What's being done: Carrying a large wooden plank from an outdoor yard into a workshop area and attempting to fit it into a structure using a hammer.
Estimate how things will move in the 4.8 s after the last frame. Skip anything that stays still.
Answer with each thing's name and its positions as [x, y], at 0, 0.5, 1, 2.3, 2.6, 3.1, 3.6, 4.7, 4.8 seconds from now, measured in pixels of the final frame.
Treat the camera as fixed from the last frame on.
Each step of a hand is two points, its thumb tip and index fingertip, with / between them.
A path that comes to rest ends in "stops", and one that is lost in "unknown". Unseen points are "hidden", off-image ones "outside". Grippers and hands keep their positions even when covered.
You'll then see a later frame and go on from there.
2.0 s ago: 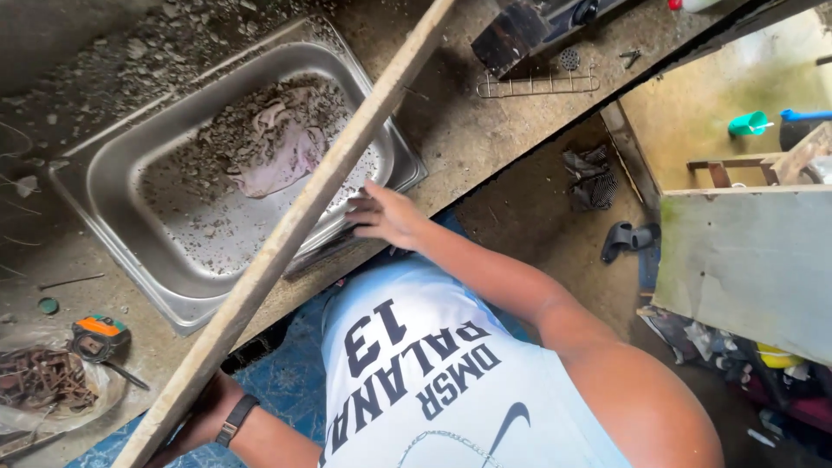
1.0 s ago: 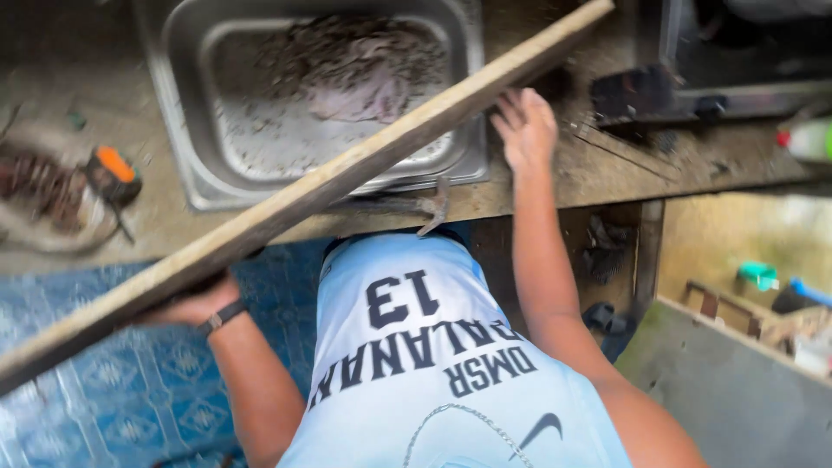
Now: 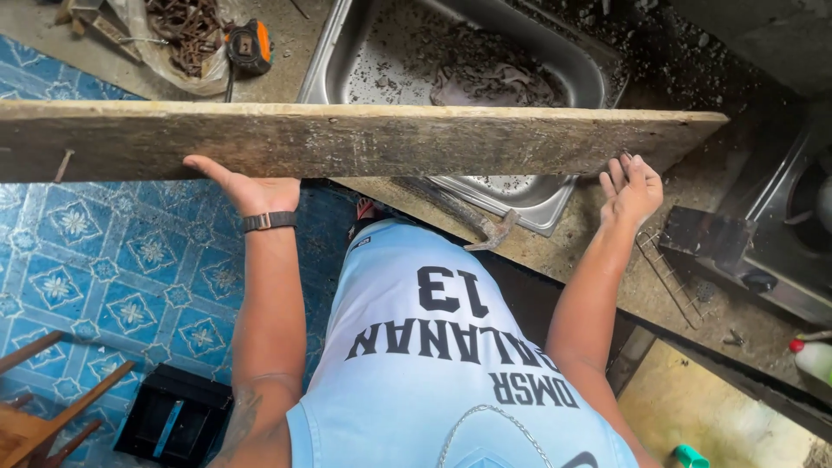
long wooden plank: [331, 140] [324, 146] [327, 149] [325, 150] [324, 152] [332, 154] [331, 156] [340, 165] [345, 163]
small metal nail: [625, 155] [632, 163] [634, 167] [634, 176] [631, 176] [632, 172] [631, 171] [629, 176] [629, 179]
left hand: [183, 155]/[235, 160] [179, 177]/[210, 178] [178, 190]/[216, 182] [180, 196]/[211, 150] [181, 197]/[212, 152] [175, 192]/[211, 153] [175, 183]/[217, 166] [164, 168]/[217, 150] [169, 164]/[223, 145]
right hand: [638, 159]/[637, 162] [639, 168]/[632, 171] [642, 171]/[635, 171] [645, 179]/[635, 179] [642, 180]/[635, 181] [634, 181]/[633, 180] [632, 179]/[639, 175] [635, 178]/[631, 186] [632, 181]/[630, 186]

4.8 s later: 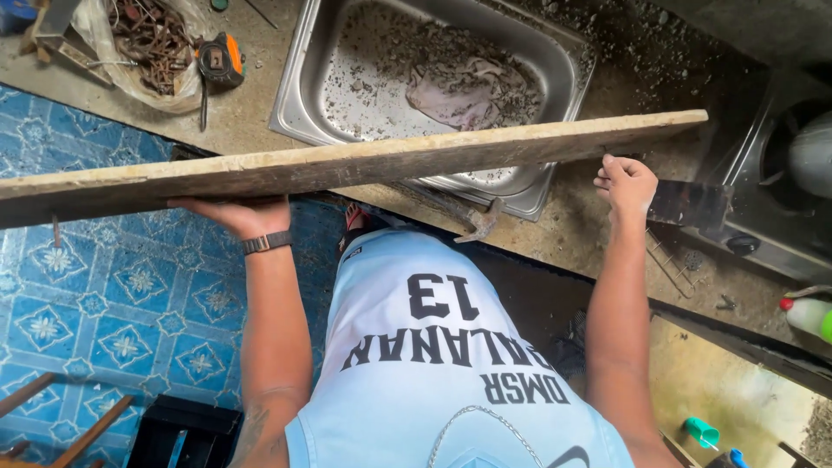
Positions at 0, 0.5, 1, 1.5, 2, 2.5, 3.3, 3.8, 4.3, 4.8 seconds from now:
long wooden plank: [325, 166] [363, 148] [345, 128] [347, 115] [368, 135] [394, 138] [429, 129] stops
claw hammer: [447, 208] [447, 208] [433, 200] [486, 222] [527, 233] [522, 225] [539, 229] stops
small dark wood block: [686, 204] [686, 204] [686, 204] [686, 204] [686, 204] [686, 204] [691, 208] [680, 243] [689, 262] [689, 258]
small metal nail: [606, 153] [601, 150] hidden hidden hidden hidden hidden hidden hidden [637, 297]
left hand: [144, 176]/[198, 156] [176, 185]/[210, 130] [189, 151]/[191, 156] [217, 141]/[237, 152] [263, 135]/[277, 166] [323, 167]/[334, 202] [417, 236]/[404, 251] [454, 250]/[442, 263] [465, 252]/[450, 262] [459, 263]/[439, 267]
right hand: [608, 154]/[608, 160] [608, 157]/[591, 156] [449, 220]/[461, 202] [502, 243]/[507, 231] [548, 242]/[549, 228] [543, 236]/[548, 221] [674, 218]/[673, 236] [667, 257]/[651, 257] [687, 285]/[666, 279] [663, 286]/[654, 287]

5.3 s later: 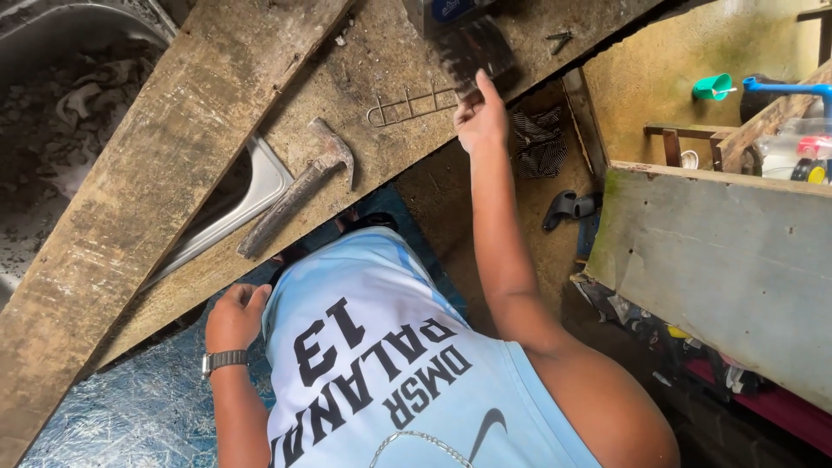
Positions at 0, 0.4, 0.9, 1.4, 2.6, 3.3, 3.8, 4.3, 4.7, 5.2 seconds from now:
small dark wood block: [473, 55] [436, 74] [261, 195] [226, 279] [278, 316] [382, 150] [417, 136] [441, 125] [438, 110] [428, 88]
left hand: [265, 287]/[262, 300] [275, 280]/[268, 287] [269, 297]/[262, 295] [202, 400]/[213, 368] [277, 449]/[274, 422] [412, 294]/[392, 274] [490, 252]/[410, 230] [496, 232]/[426, 207] [482, 203]/[443, 185] [475, 174]/[441, 159]
right hand: [476, 71]/[471, 83] [436, 113]/[444, 114] [281, 227]/[281, 204] [257, 297]/[257, 286] [290, 391]/[246, 405] [425, 184]/[373, 210] [459, 176]/[419, 153] [488, 177]/[449, 133] [495, 154]/[461, 148] [493, 129]/[480, 133]

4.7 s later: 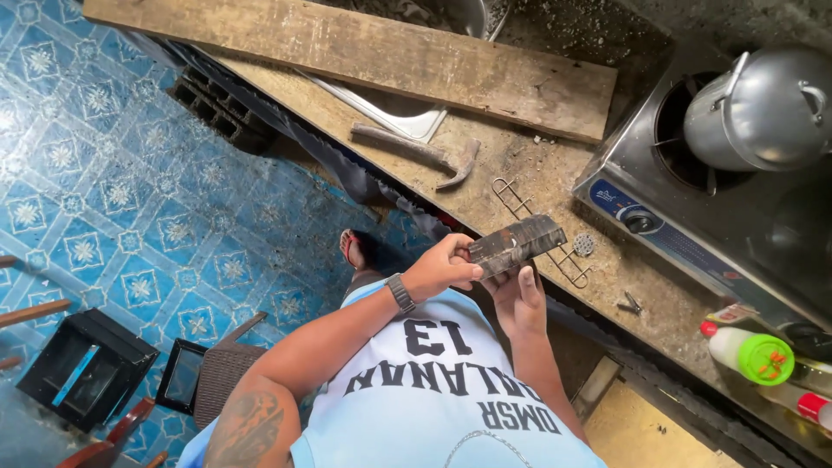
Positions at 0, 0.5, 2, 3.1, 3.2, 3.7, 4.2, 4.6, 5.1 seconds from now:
small dark wood block: [516, 244] [528, 232] [630, 282] stops
small metal nail: hidden hidden hidden hidden hidden hidden [582, 377] [677, 346] hidden
left hand: [485, 274]/[477, 249] [503, 260]/[495, 239] [408, 251]/[405, 242] [499, 337]/[492, 334] [509, 337]/[505, 335] [529, 349]/[531, 340] [564, 390]/[580, 383] [649, 368]/[674, 352] [544, 445]/[549, 411]
right hand: [527, 266]/[515, 241] [530, 286]/[520, 282] [503, 362]/[480, 354] [491, 358]/[484, 358] [503, 365]/[495, 365] [515, 383]/[509, 380] [533, 421]/[534, 414] outside [539, 440]/[532, 423]

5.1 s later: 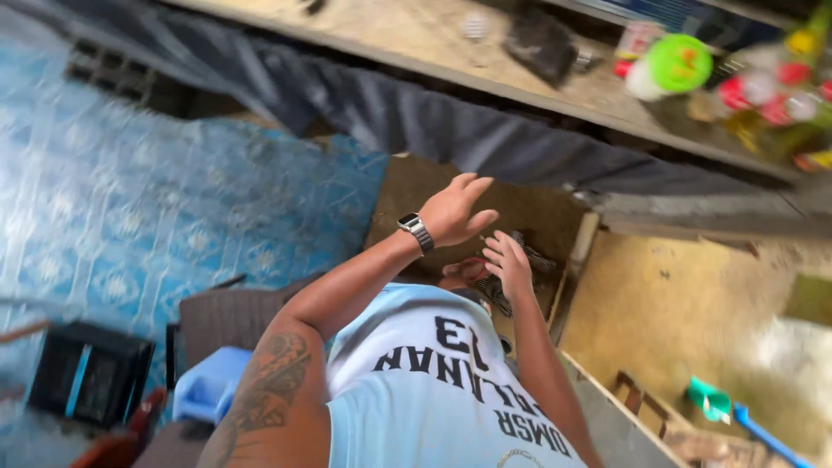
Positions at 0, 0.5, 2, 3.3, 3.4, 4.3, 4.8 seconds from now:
left hand: [493, 220]/[490, 185] [264, 232]/[263, 232] [10, 43]/[29, 64] outside outside outside outside
right hand: [504, 244]/[498, 240] [324, 119]/[287, 136] [66, 37]/[132, 75] outside outside outside outside

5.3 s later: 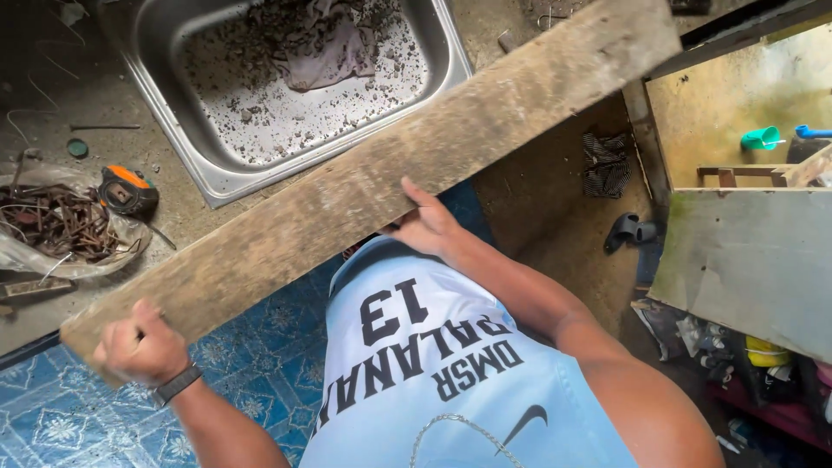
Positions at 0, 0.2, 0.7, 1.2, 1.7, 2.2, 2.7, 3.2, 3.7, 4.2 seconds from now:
long wooden plank: [383, 175] [415, 181] [326, 172] [317, 131] [327, 118] [315, 129] stops
claw hammer: [507, 44] [507, 44] [507, 44] [507, 44] [474, 87] [454, 80] [104, 360] outside outside outside
left hand: [132, 300]/[151, 325] [193, 263]/[193, 287] [76, 339]/[103, 353] [145, 279]/[169, 301] [182, 261]/[170, 266] [167, 299]/[160, 293] [344, 246]/[310, 214] [199, 352]/[218, 363] [125, 402]/[146, 393] [122, 315]/[129, 325]
right hand: [402, 179]/[384, 183] [439, 178]/[421, 180] [342, 180]/[330, 189] [358, 123]/[365, 140] [432, 147]/[431, 105] [474, 77]/[464, 85] [319, 233]/[310, 209] [273, 255]/[202, 198] [278, 242]/[211, 197] [291, 204]/[334, 172]

